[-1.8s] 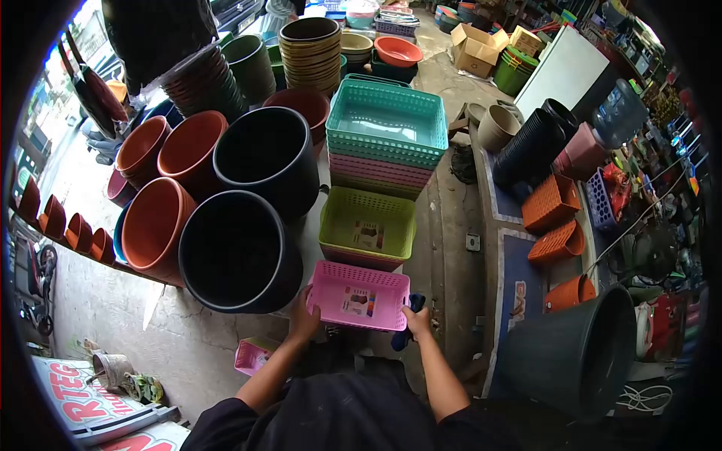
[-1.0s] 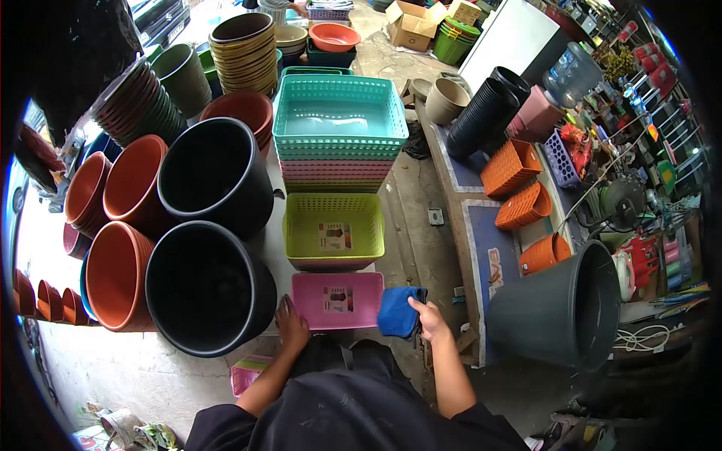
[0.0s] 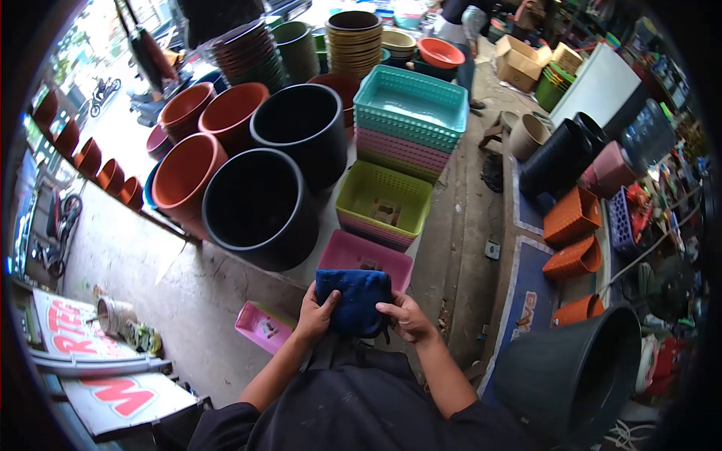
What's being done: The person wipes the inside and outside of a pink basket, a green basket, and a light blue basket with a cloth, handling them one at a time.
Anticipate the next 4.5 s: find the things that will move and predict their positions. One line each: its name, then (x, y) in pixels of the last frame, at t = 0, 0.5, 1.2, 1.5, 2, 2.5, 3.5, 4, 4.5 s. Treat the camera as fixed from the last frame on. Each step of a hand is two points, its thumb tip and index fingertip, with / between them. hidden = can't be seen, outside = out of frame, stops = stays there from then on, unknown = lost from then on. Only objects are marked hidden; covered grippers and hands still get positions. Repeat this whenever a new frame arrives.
blue cloth: (354, 301) (305, 322) (251, 330) (268, 332) (263, 339) (264, 340) (284, 335) (255, 328) (252, 295)
pink plastic basket: (264, 328) (264, 328) (264, 328) (264, 328) (264, 328) (264, 328) (257, 328) (222, 319) (238, 293)
left hand: (337, 290)/(335, 281) (296, 326)/(308, 320) (247, 338)/(254, 332) (256, 349)/(259, 349) (261, 340)/(263, 339) (259, 344)/(264, 340) (252, 342)/(250, 344) (217, 336)/(227, 324) (213, 321)/(207, 277)
right hand: (382, 302)/(372, 295) (332, 360)/(317, 325) (255, 332)/(255, 334) (269, 335)/(272, 335) (268, 350)/(258, 332) (267, 332)/(266, 342) (289, 332)/(293, 325) (264, 329)/(265, 312) (253, 325)/(240, 289)

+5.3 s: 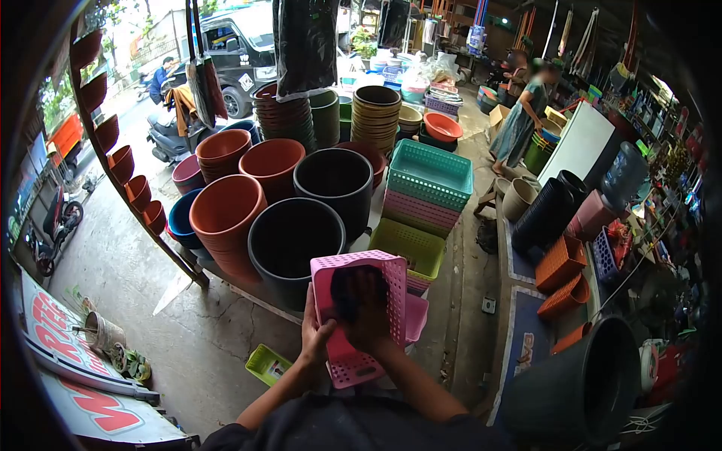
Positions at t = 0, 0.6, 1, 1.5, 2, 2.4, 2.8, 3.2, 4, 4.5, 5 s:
blue cloth: (355, 292) (352, 336) (377, 319) (477, 316) (476, 302) (447, 346) (434, 363) (453, 365) (485, 337) (470, 339) (451, 335)
pink plastic basket: (360, 318) (348, 291) (391, 305) (409, 325) (443, 329) (438, 307) (436, 306) (418, 325) (427, 357) (418, 345) (432, 334)
left hand: (335, 323)/(319, 283) (330, 305)/(305, 269) (378, 320)/(349, 281) (421, 327)/(397, 295) (454, 329)/(433, 289) (444, 319)/(422, 274) (437, 312)/(411, 279) (423, 375)/(424, 361) (425, 345)/(406, 357) (429, 327)/(424, 339) (438, 316)/(440, 322)
right hand: (334, 320)/(343, 280) (337, 362)/(337, 337) (377, 321)/(360, 325) (484, 328)/(471, 315) (461, 315)/(469, 289) (436, 355)/(441, 330) (418, 387)/(416, 367) (448, 381)/(443, 367) (475, 360)/(473, 336) (443, 373)/(454, 333) (421, 362)/(425, 336)

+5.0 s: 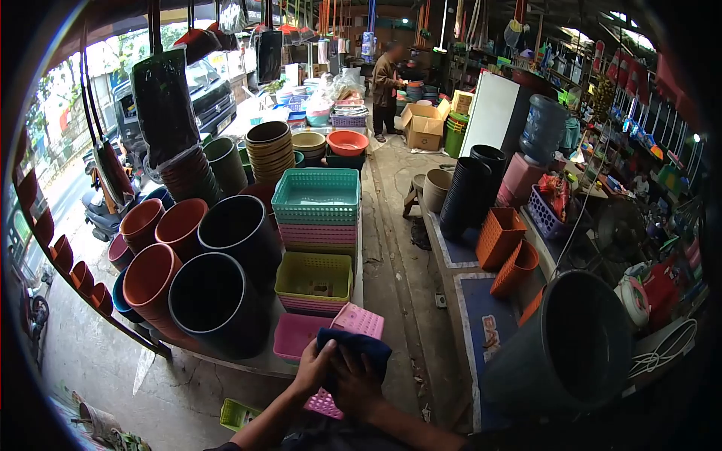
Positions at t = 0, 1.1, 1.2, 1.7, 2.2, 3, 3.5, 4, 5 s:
blue cloth: (355, 354) (418, 355) (418, 351) (406, 333) (357, 340) (405, 376) (370, 359) (355, 353) (319, 408)
pink plastic basket: (344, 355) (344, 338) (346, 340) (357, 366) (343, 369) (330, 333) (319, 345) (312, 337) (328, 336)
left hand: (326, 339)/(335, 344) (287, 326)/(309, 319) (288, 326)/(312, 321) (317, 334)/(323, 344) (306, 334)/(316, 341) (327, 350)/(322, 343) (324, 374)/(331, 366) (293, 357)/(299, 354) (265, 443)/(259, 440)
right hand: (333, 387)/(325, 361) (408, 368)/(391, 356) (419, 360)/(402, 351) (410, 330)/(387, 327) (333, 376)/(336, 342) (414, 364)/(413, 361) (362, 344)/(361, 343) (349, 337)/(352, 333) (316, 402)/(321, 398)

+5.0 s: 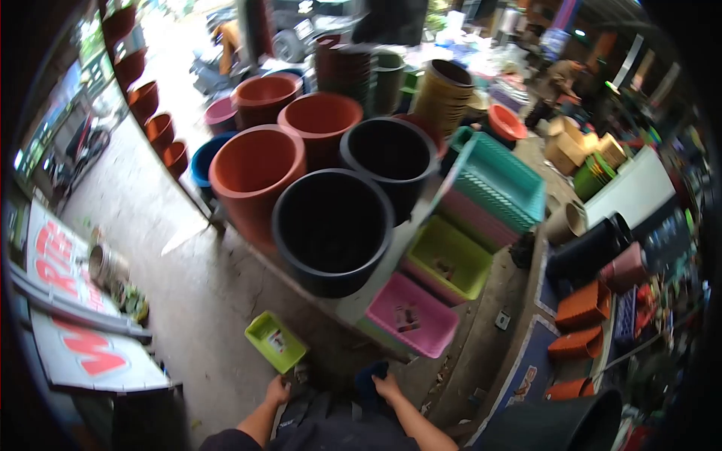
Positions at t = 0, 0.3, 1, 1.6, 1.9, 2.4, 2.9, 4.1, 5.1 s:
blue cloth: (370, 380) (321, 372) (299, 355) (294, 368) (315, 393) (421, 389) (456, 357) (396, 367) (458, 370)
lime green plastic basket: (275, 342) (275, 342) (270, 340) (260, 340) (280, 346) (387, 359) (435, 384) (435, 333) (399, 349)
left hand: (291, 385)/(285, 379) (270, 377)/(265, 372) (276, 359)/(272, 361) (258, 360)/(250, 351) (255, 361)/(254, 333) (363, 383)/(355, 332) (407, 402)/(404, 343) (398, 366)/(392, 299) (387, 360)/(379, 314)
right hand: (371, 375)/(376, 371) (321, 367)/(328, 363) (299, 352)/(302, 344) (297, 367)/(303, 354) (323, 390)/(334, 375) (394, 409)/(418, 386) (420, 356)/(465, 331) (376, 388)/(384, 361) (476, 386)/(468, 356)

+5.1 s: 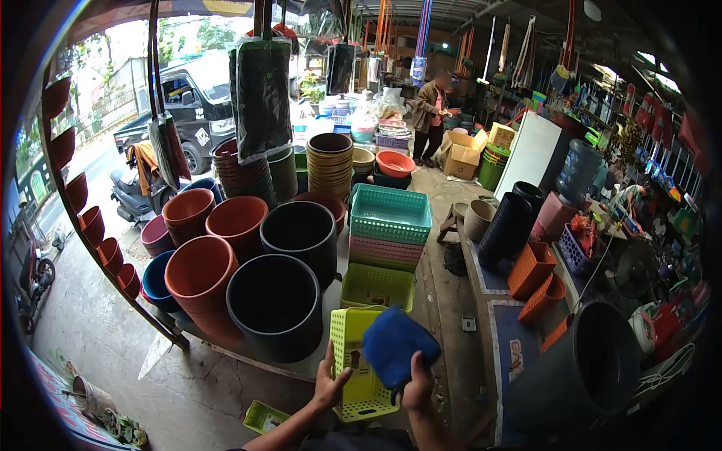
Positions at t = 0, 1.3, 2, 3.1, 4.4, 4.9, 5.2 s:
blue cloth: (398, 347) (378, 393) (366, 388) (376, 361) (430, 353) (424, 354) (417, 293)
lime green plastic basket: (359, 363) (363, 339) (398, 369) (343, 381) (360, 336) (377, 366) (391, 361)
left hand: (351, 372)/(331, 344) (332, 344)/(328, 325) (344, 363)/(347, 368) (332, 345)/(344, 358) (292, 330)/(314, 319) (317, 327)/(346, 330) (334, 332)/(360, 334)
right hand: (416, 350)/(404, 337) (367, 413)/(360, 394) (358, 422)/(347, 386) (360, 390)/(355, 356) (420, 367)/(418, 349) (421, 347)/(407, 355) (417, 312)/(410, 306)

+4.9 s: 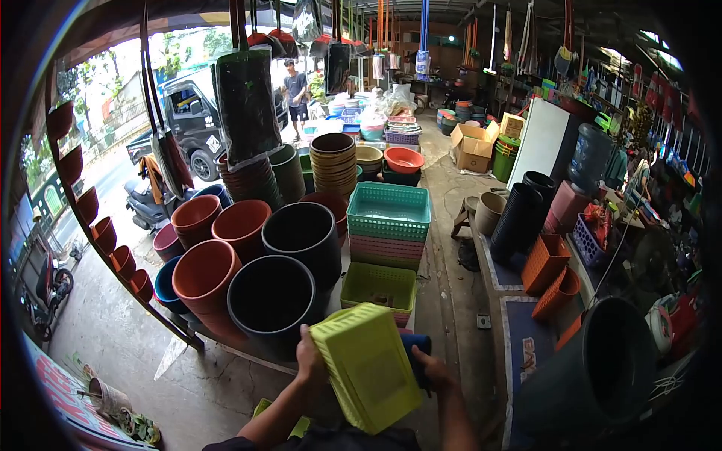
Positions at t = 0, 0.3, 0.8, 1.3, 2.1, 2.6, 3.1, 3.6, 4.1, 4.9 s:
blue cloth: (417, 355) (406, 292) (372, 353) (446, 367) (415, 359) (416, 368) (425, 384) (366, 415) (324, 421) (295, 420)
lime green plastic basket: (365, 366) (378, 362) (360, 322) (381, 331) (369, 334) (371, 341) stops
left hand: (303, 326)/(333, 330) (319, 331)/(347, 333) (292, 312)/(321, 311) (382, 337)/(373, 333) (343, 359)/(350, 355) (349, 363)/(352, 362) (334, 376)/(335, 367) outside outside (285, 437)/(286, 441)
right hand: (413, 348)/(401, 356) (405, 312)/(401, 306) (362, 387)/(356, 354) (454, 360)/(453, 359) (411, 347)/(413, 343) (406, 355)/(415, 351) (419, 377)/(429, 372) (359, 408)/(359, 406) (315, 419)/(320, 412) (291, 418)/(293, 414)

